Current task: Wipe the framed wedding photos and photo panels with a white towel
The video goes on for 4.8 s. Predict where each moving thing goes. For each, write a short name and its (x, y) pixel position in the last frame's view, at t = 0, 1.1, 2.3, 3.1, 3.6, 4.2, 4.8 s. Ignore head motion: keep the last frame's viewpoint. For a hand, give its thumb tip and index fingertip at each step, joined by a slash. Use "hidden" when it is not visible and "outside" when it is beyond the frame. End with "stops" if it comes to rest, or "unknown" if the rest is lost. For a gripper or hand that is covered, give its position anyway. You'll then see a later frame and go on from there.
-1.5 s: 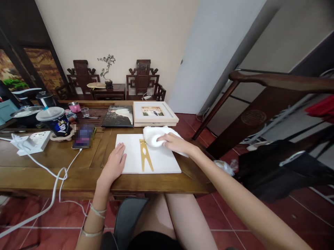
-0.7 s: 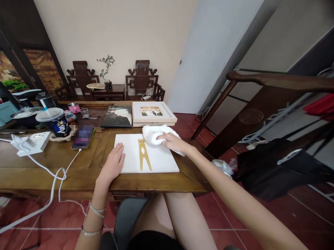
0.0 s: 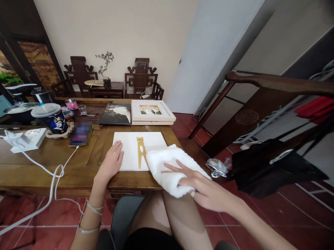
white towel: (173, 169) (174, 169) (156, 144) (151, 152) (145, 153) (145, 139) (146, 145)
right hand: (191, 191)/(177, 194) (194, 189)/(180, 193) (161, 155)/(148, 154) (157, 169)/(142, 167) (145, 173)/(133, 167) (139, 150)/(131, 145) (147, 157)/(137, 155)

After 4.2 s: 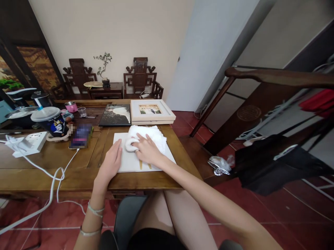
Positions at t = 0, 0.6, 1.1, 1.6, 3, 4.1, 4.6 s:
white towel: (145, 140) (146, 146) (130, 133) (166, 150) (165, 150) (148, 137) (150, 168)
right hand: (139, 151)/(131, 146) (147, 158)/(137, 156) (129, 136)/(122, 139) (177, 164)/(165, 166) (177, 163)/(167, 163) (148, 147)/(136, 145) (156, 191)/(138, 188)

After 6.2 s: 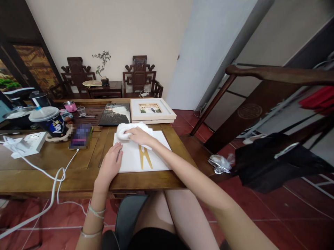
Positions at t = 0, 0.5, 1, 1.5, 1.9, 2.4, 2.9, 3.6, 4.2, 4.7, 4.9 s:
white towel: (133, 133) (168, 151) (159, 130) (170, 159) (162, 144) (159, 135) (171, 162) (167, 151) (157, 136) (158, 164) (154, 158)
right hand: (131, 137)/(124, 139) (178, 165)/(165, 166) (160, 136)/(152, 136) (188, 176)/(174, 180) (174, 155)/(164, 156) (166, 146)/(156, 146) (191, 177)/(178, 180) (180, 169)/(165, 171) (154, 144)/(144, 142) (169, 184)/(150, 184) (166, 174)/(149, 176)

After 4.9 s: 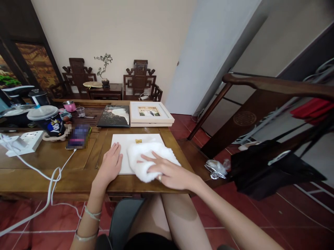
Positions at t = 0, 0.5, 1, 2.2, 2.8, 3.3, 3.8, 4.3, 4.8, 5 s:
white towel: (151, 160) (145, 147) (144, 149) (128, 135) (162, 140) (163, 146) (164, 153) (158, 139) (168, 162) (167, 163)
right hand: (163, 177)/(146, 178) (143, 163)/(131, 159) (151, 161)/(137, 164) (126, 141)/(118, 143) (166, 153)/(157, 153) (170, 158)/(160, 158) (173, 168)/(162, 170) (165, 150)/(156, 150) (181, 183)/(167, 184) (180, 181)/(170, 185)

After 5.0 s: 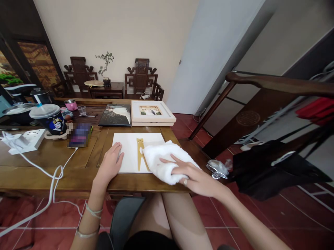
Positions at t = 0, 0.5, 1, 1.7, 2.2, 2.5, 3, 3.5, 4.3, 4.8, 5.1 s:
white towel: (168, 162) (160, 140) (165, 156) (170, 165) (154, 139) (154, 161) (148, 140) (148, 168) (135, 160) (144, 137) (130, 134)
left hand: (123, 153)/(124, 146) (123, 153)/(124, 146) (123, 153)/(124, 146) (123, 153)/(124, 146) (123, 153)/(124, 146) (123, 153)/(124, 146) (123, 153)/(123, 146) (122, 153)/(124, 146) (111, 143)/(116, 136) (123, 153)/(124, 145) (123, 153)/(125, 144)
right hand: (182, 180)/(171, 184) (161, 153)/(152, 152) (175, 170)/(167, 170) (182, 182)/(174, 183) (148, 144)/(143, 146) (160, 178)/(148, 181) (149, 150)/(144, 152) (160, 186)/(146, 190) (136, 179)/(124, 177) (144, 145)/(139, 147) (128, 140)/(122, 142)

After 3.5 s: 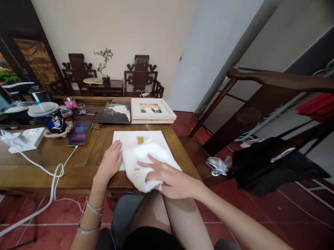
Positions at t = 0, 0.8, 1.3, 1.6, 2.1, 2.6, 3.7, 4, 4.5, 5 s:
white towel: (148, 165) (135, 158) (143, 135) (129, 132) (162, 139) (162, 141) (159, 134) (165, 152) (145, 131) (166, 149)
left hand: (122, 151)/(124, 144) (111, 141)/(115, 134) (123, 151)/(124, 143) (123, 151)/(125, 142) unknown
right hand: (160, 183)/(147, 187) (136, 176)/(124, 175) (144, 142)/(139, 145) (128, 138)/(122, 140) (164, 150)/(157, 149) (165, 149)/(161, 150) (157, 140)/(152, 140) (171, 166)/(162, 169) (139, 140)/(132, 141) (175, 169)/(165, 170)

